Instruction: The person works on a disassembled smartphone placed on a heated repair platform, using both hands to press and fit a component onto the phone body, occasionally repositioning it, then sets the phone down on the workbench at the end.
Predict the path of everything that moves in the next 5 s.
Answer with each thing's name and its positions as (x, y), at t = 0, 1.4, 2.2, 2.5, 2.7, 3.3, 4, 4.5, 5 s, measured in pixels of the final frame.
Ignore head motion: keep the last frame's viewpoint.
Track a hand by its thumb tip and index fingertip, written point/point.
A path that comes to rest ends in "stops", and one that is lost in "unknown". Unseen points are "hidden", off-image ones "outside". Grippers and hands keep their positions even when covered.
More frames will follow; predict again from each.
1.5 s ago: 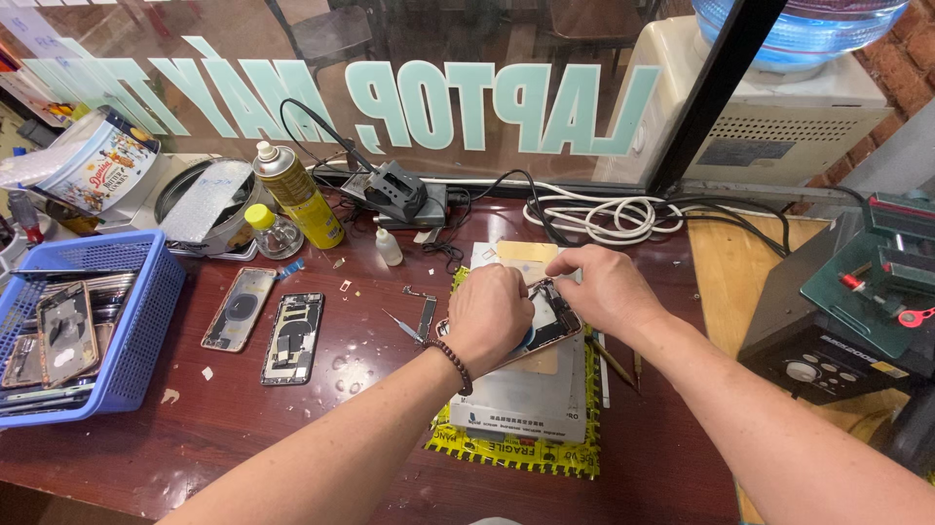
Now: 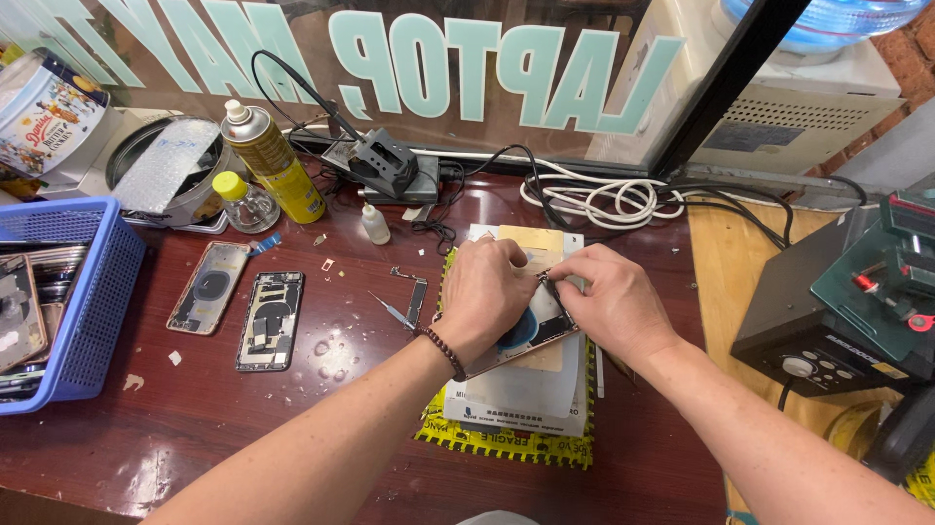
left hand: (528, 276)/(516, 264) (532, 288)/(516, 264) (534, 282)/(529, 274) (534, 282)/(533, 274) (534, 281)/(533, 274) (536, 282)/(532, 273) (532, 273)/(530, 256) (526, 271)/(530, 256) (550, 283)/(539, 277)

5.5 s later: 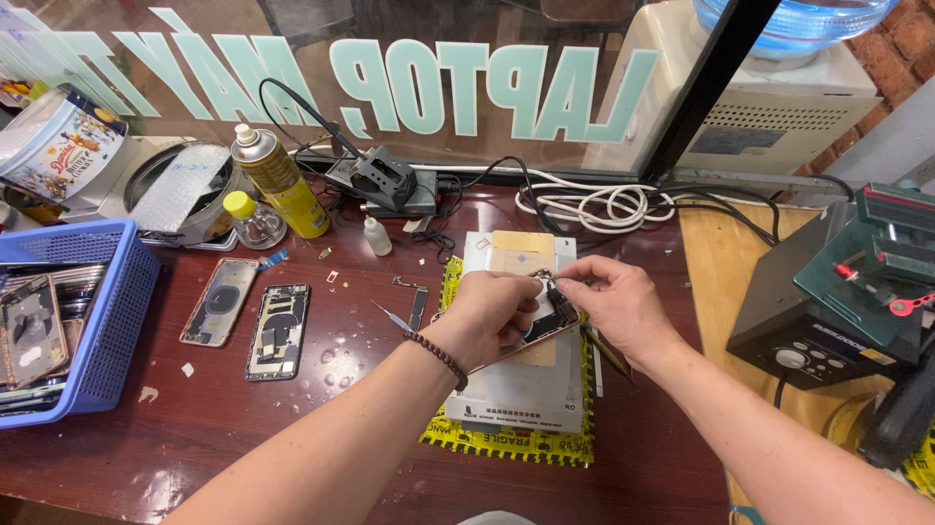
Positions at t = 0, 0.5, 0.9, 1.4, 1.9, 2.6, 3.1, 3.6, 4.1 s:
rose-gold phone housing: (517, 322) (510, 315) (509, 328) (504, 325) (493, 296) (501, 293) stops
left hand: (538, 287)/(538, 292) (520, 363)/(494, 293) (510, 324)/(487, 303) (444, 317)/(449, 322) (472, 248)/(482, 252) (555, 314)/(561, 286) (547, 302)/(549, 295) (549, 301)/(549, 294) (551, 296)/(548, 296)
right hand: (560, 288)/(555, 281) (561, 286)/(559, 280) (560, 284)/(557, 282) (561, 288)/(558, 288) (554, 304)/(553, 303) (564, 310)/(561, 308) (565, 297)/(566, 289) stops

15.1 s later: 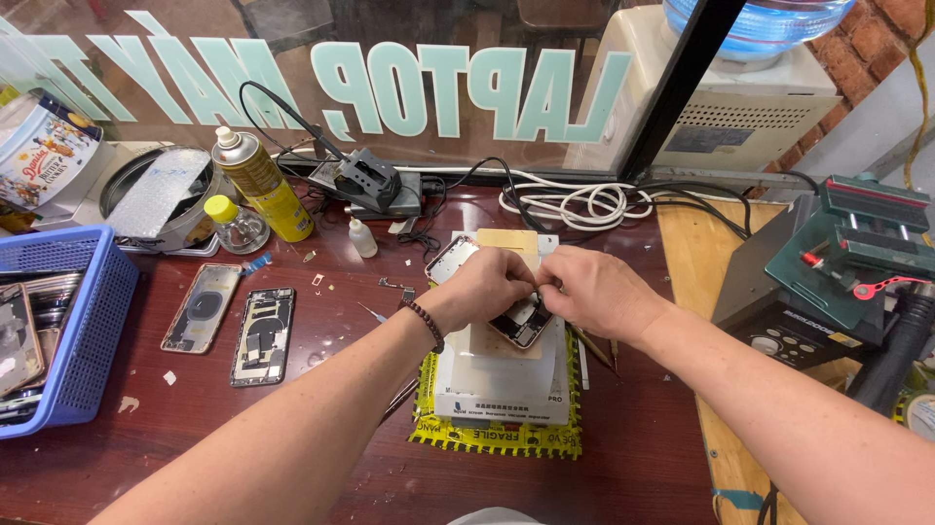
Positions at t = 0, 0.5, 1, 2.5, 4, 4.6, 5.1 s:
slim metal tweezers: (399, 398) (399, 398) (399, 398) (522, 230) (552, 298) (572, 296) (565, 294)
left hand: (529, 290)/(528, 290) (530, 289)/(529, 289) (526, 293)/(528, 291) (524, 233)/(522, 239) (526, 299)/(531, 287) (527, 296)/(528, 293) (528, 295)/(529, 295)
right hand: (545, 290)/(551, 285) (548, 279)/(550, 273) (596, 313)/(594, 314) (516, 254)/(512, 243) (563, 309)/(563, 302) (567, 303)/(562, 287) (568, 303)/(563, 289)

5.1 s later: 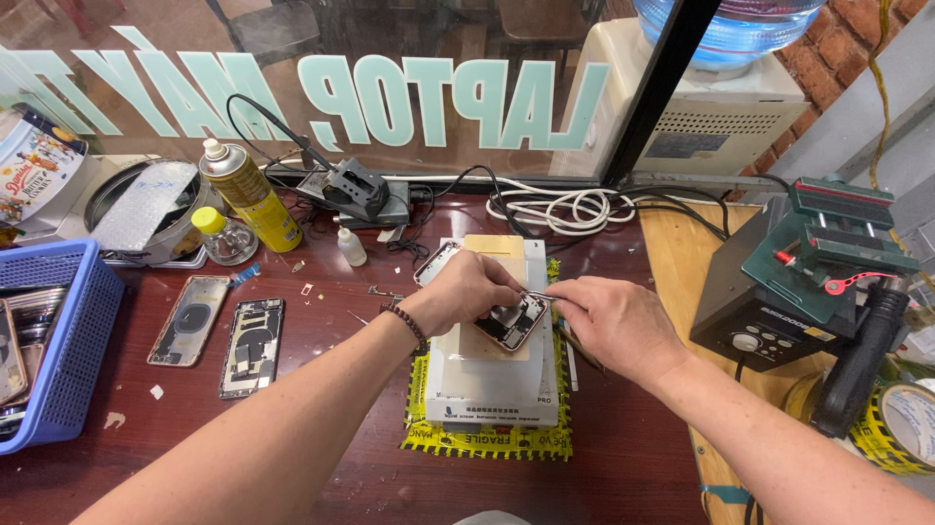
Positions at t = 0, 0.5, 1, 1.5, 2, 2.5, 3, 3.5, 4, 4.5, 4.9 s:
right hand: (556, 306)/(551, 293) (558, 306)/(552, 292) (562, 292)/(558, 280) (551, 272)/(553, 271) (556, 267)/(557, 269) (535, 295)/(532, 289) (532, 297)/(534, 294) stops

